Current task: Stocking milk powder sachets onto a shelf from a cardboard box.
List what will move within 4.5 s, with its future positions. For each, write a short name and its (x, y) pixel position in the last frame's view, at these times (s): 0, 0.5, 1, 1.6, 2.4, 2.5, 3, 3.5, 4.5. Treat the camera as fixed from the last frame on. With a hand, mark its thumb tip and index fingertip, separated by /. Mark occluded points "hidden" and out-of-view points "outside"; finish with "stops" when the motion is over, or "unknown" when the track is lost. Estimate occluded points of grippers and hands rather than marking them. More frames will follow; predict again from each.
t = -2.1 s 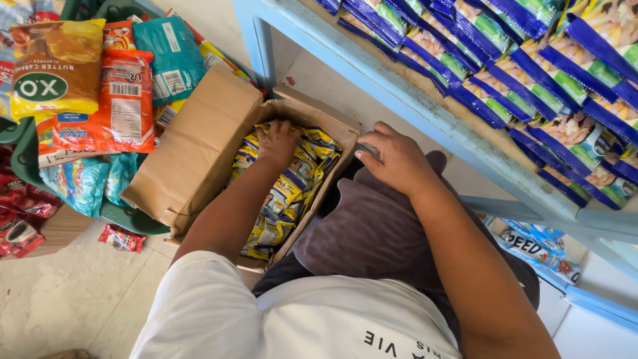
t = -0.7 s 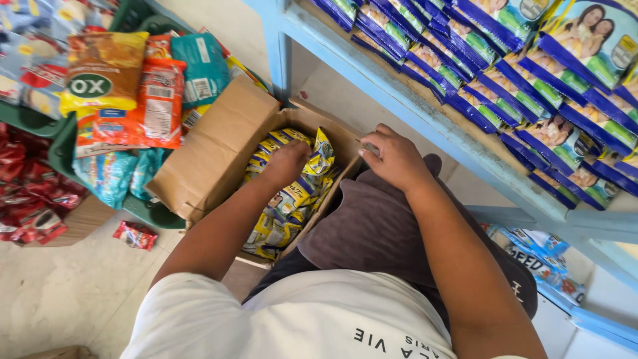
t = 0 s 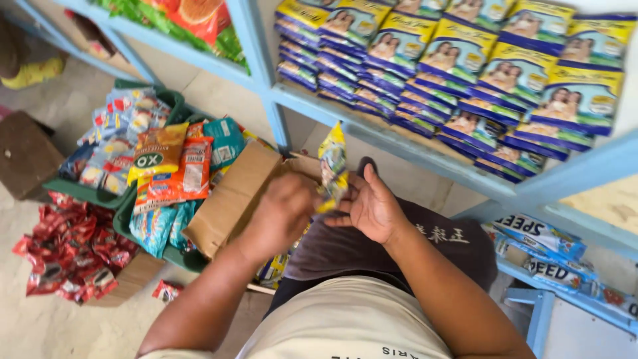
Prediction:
yellow Birch Tree twin milk sachet: (333, 170) (409, 209) (518, 234) (498, 232) (492, 215) (492, 214) (454, 222) (426, 217) (405, 204)
left hand: (309, 203)/(313, 195) (357, 265)/(369, 260) (399, 251)/(407, 241) (434, 267)/(436, 273) (414, 252)/(419, 258) (413, 259)/(425, 259) (382, 241)/(390, 216) (392, 245)/(402, 235) (374, 232)/(383, 227)
right hand: (366, 168)/(332, 177) (443, 188)/(410, 175) (600, 245)/(570, 192) (602, 254)/(559, 203) (563, 229)/(527, 183) (567, 223)/(523, 180) (503, 214)/(472, 182) (474, 200)/(423, 181) (433, 190)/(427, 176)

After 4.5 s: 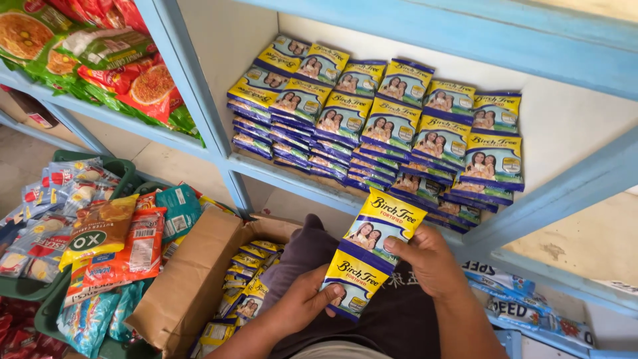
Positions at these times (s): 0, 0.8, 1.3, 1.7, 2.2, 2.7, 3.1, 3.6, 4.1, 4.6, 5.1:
yellow Birch Tree twin milk sachet: (367, 255) (346, 130) (354, 87) (358, 94) (353, 97) stops
left hand: (341, 286)/(348, 280) (310, 175)/(311, 162) (323, 125)/(320, 109) (330, 121)/(329, 113) (331, 141)/(331, 129) (323, 259)/(326, 254) (313, 272)/(319, 266) (247, 285)/(249, 282) (267, 288)/(268, 280) (265, 298)/(268, 280) (268, 303)/(268, 276)
right hand: (388, 241)/(382, 229) (380, 97)/(381, 101) (386, 55)/(390, 57) (391, 58)/(394, 58) (336, 92)/(346, 69) (337, 89)/(348, 72) (309, 100)/(318, 74) (251, 227)/(245, 218) (275, 259)/(273, 250) (307, 249)/(306, 240) (310, 248)/(310, 240)

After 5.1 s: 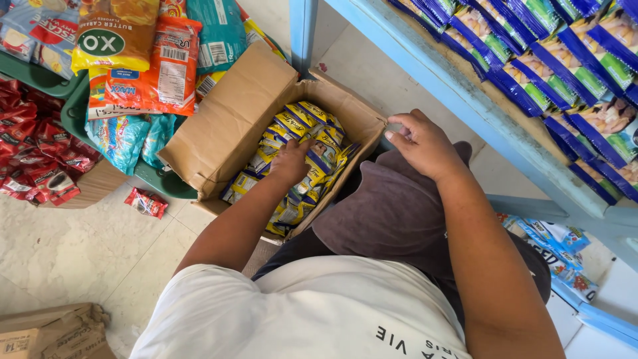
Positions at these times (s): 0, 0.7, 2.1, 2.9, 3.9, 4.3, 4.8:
yellow Birch Tree twin milk sachet: hidden (315, 168) (460, 229) (523, 244) (518, 255) outside outside
left hand: (306, 168)/(313, 140) (313, 171)/(319, 157) (425, 239)/(456, 229) (493, 253)/(534, 252) (502, 230)/(545, 229) outside outside
right hand: (387, 135)/(388, 122) (386, 139)/(389, 126) (487, 228)/(472, 210) (563, 223)/(538, 215) (597, 236)/(577, 215) (587, 249)/(575, 228) outside

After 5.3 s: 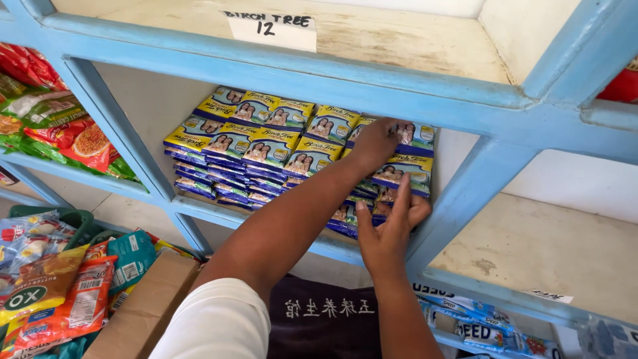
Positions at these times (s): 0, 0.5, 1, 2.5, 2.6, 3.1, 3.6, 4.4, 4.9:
yellow Birch Tree twin milk sachet: hidden hidden hidden (217, 336) (217, 336) (217, 336) (222, 328) (213, 309) (205, 273)
left hand: (400, 134)/(407, 122) (406, 146)/(408, 135) (423, 160)/(424, 139) (186, 322)/(192, 310) (195, 334)/(200, 325) (210, 352)/(215, 343) (205, 336)/(200, 329) (198, 314)/(197, 312) (178, 278)/(179, 271)
right hand: (361, 206)/(409, 175) (358, 217)/(385, 187) (353, 216)/(384, 185) (205, 264)/(201, 241) (188, 265)/(181, 244) (224, 285)/(224, 266) (245, 276)/(247, 263) (243, 273)/(243, 259) (207, 288)/(203, 275)

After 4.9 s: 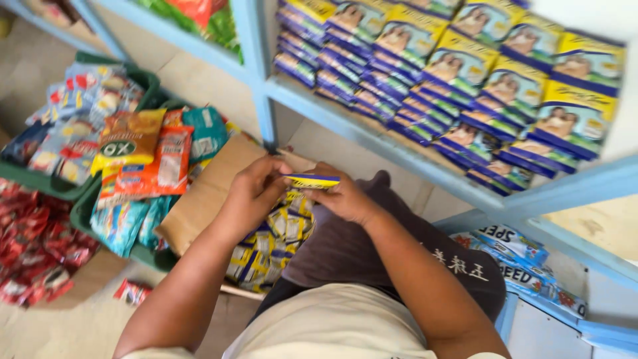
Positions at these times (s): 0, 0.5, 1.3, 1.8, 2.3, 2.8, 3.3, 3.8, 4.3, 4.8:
yellow Birch Tree twin milk sachet: (312, 183) (358, 187) (362, 220) (389, 216) (413, 224) (413, 228) (385, 223) (361, 204) (368, 199) (471, 152)
left hand: (287, 183)/(288, 176) (335, 204)/(335, 175) (342, 218)/(347, 201) (374, 215)/(374, 198) (392, 238)/(395, 221) (388, 248)/(392, 235) (372, 229)/(378, 210) (344, 189)/(347, 172) (351, 183)/(356, 165) (462, 122)/(468, 107)
right hand: (306, 196)/(301, 182) (376, 170)/(371, 158) (373, 212)/(364, 208) (399, 211)/(393, 211) (437, 200)/(431, 189) (450, 196)/(446, 186) (389, 220)/(390, 219) (369, 235)/(362, 223) (376, 252)/(371, 214) (453, 230)/(481, 216)

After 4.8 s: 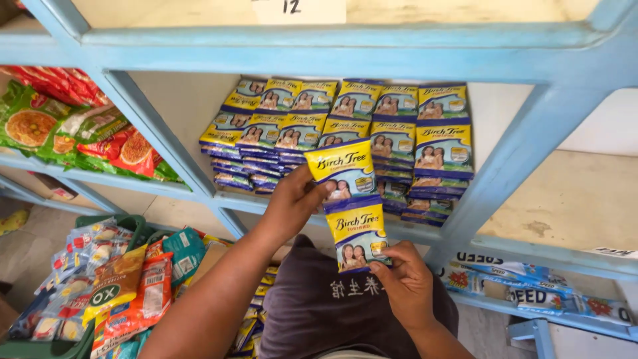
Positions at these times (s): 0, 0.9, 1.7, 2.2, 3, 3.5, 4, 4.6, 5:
yellow Birch Tree twin milk sachet: (351, 202) (383, 119) (393, 124) (382, 125) (385, 128) (385, 125) (390, 117) stops
left hand: (332, 185)/(335, 173) (386, 81)/(381, 76) (408, 109)/(404, 85) (409, 119)/(407, 102) (408, 109)/(406, 96) (408, 111)/(407, 94) (362, 104)/(358, 90) (354, 108)/(350, 89) (237, 213)/(240, 207)
right hand: (373, 269)/(385, 249) (394, 172)/(401, 147) (387, 178)/(404, 146) (389, 178)/(413, 143) (374, 179)/(382, 146) (373, 178)/(381, 150) (357, 212)/(358, 202) (350, 214)/(351, 205) (337, 223)/(336, 217)

